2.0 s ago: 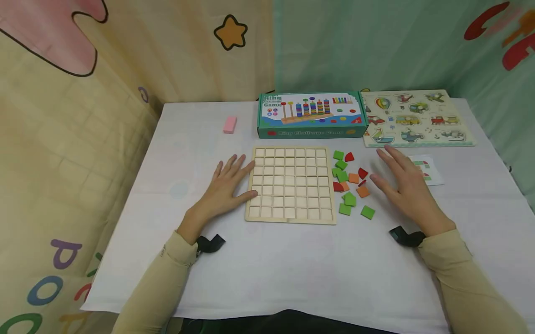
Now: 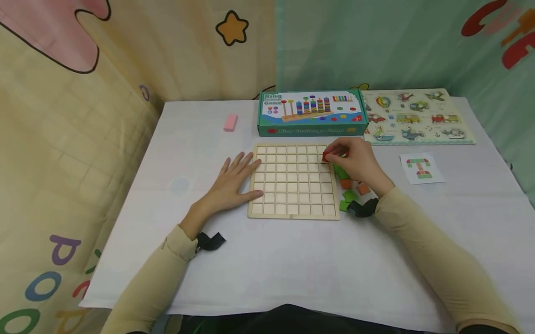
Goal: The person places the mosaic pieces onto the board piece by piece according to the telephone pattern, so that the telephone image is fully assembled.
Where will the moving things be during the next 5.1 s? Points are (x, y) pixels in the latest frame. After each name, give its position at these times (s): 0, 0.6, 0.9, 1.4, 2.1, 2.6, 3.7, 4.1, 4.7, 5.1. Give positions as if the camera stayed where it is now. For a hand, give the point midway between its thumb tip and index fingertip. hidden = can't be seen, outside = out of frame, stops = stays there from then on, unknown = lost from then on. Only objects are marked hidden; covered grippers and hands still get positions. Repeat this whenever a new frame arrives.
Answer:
red quarter-circle tile: (326, 157) (313, 157) stops
red quarter-circle tile: hidden hidden hidden (349, 153) (322, 149) (273, 155) stops
green square tile: (339, 152) (339, 152) (339, 152) (339, 152) (339, 152) (339, 152) (338, 153) (338, 153) (301, 151) (271, 163)
right hand: (327, 156) (313, 154) (317, 153) (349, 151) (323, 145) (271, 150) (325, 146) (337, 151) (302, 146) (268, 158)

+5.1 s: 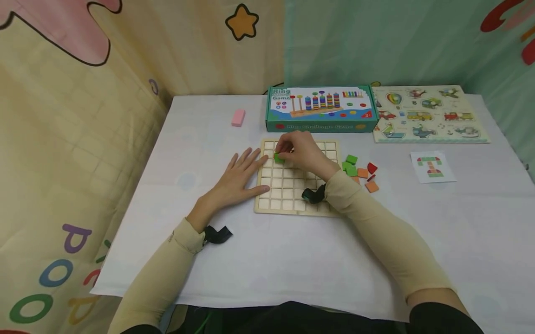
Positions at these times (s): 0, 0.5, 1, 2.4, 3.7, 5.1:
green square tile: (351, 159) (351, 159) (351, 159) (338, 158) (322, 164) (322, 163)
right hand: (276, 154) (274, 161) (279, 163) (334, 159) (320, 157) (369, 174)

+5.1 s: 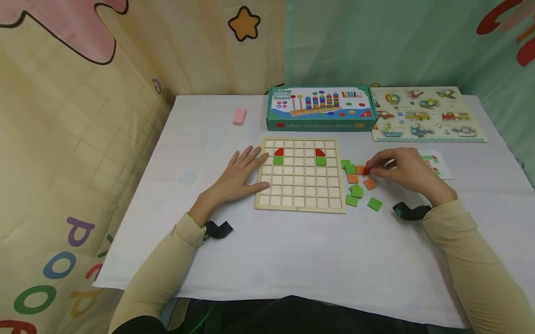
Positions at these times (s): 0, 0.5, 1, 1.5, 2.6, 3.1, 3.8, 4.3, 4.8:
red quarter-circle tile: (366, 171) (325, 171) (310, 176) (310, 178) stops
red quarter-circle tile: hidden hidden (371, 165) (371, 165) (371, 165) (370, 165) (372, 164) (356, 157) (296, 175)
right hand: (367, 171) (326, 171) (310, 176) (309, 176) (311, 176) (366, 158) (370, 166) (357, 153) (297, 170)

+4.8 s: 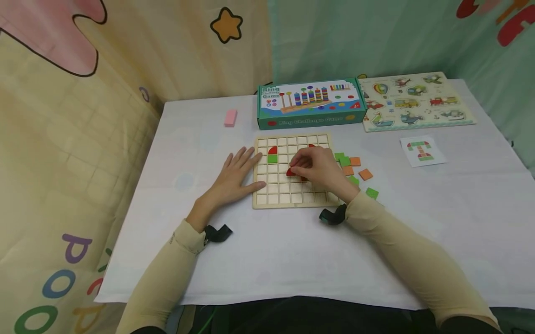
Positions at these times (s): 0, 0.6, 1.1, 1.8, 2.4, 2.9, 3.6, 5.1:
green square tile: (344, 161) (344, 161) (344, 161) (344, 160) (339, 153) (299, 142) (281, 150) (282, 150)
right hand: (291, 168) (279, 178) (311, 155) (343, 157) (338, 151) (296, 137) (280, 147) (340, 158)

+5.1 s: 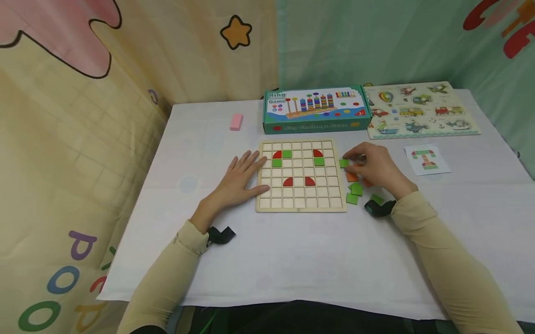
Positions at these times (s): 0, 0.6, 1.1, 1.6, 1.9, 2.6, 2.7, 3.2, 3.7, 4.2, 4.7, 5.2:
green square tile: (344, 163) (344, 162) (337, 157) (300, 147) (297, 151) stops
orange square tile: (359, 167) (359, 167) (359, 167) (359, 167) (359, 167) (359, 167) (359, 167) (359, 167) (359, 167) (358, 164) (316, 155) (299, 161)
right hand: (344, 163) (346, 163) (338, 154) (300, 142) (297, 146) (295, 153) (297, 152) (333, 156) (356, 166) (355, 163) (313, 153) (297, 158)

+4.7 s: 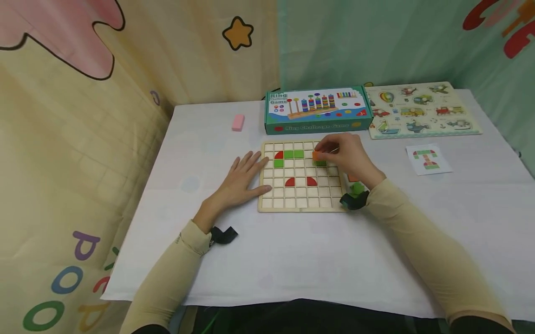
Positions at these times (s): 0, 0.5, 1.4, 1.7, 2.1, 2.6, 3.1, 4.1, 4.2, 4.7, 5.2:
orange square tile: (318, 155) (301, 162) stops
orange square tile: (352, 179) (352, 179) (352, 179) (352, 179) (352, 179) (353, 178) (353, 177) (301, 171) stops
right hand: (315, 153) (299, 158) (300, 165) (299, 167) (301, 169) (341, 166) (351, 177) (300, 167) (299, 168) (298, 172) (304, 182)

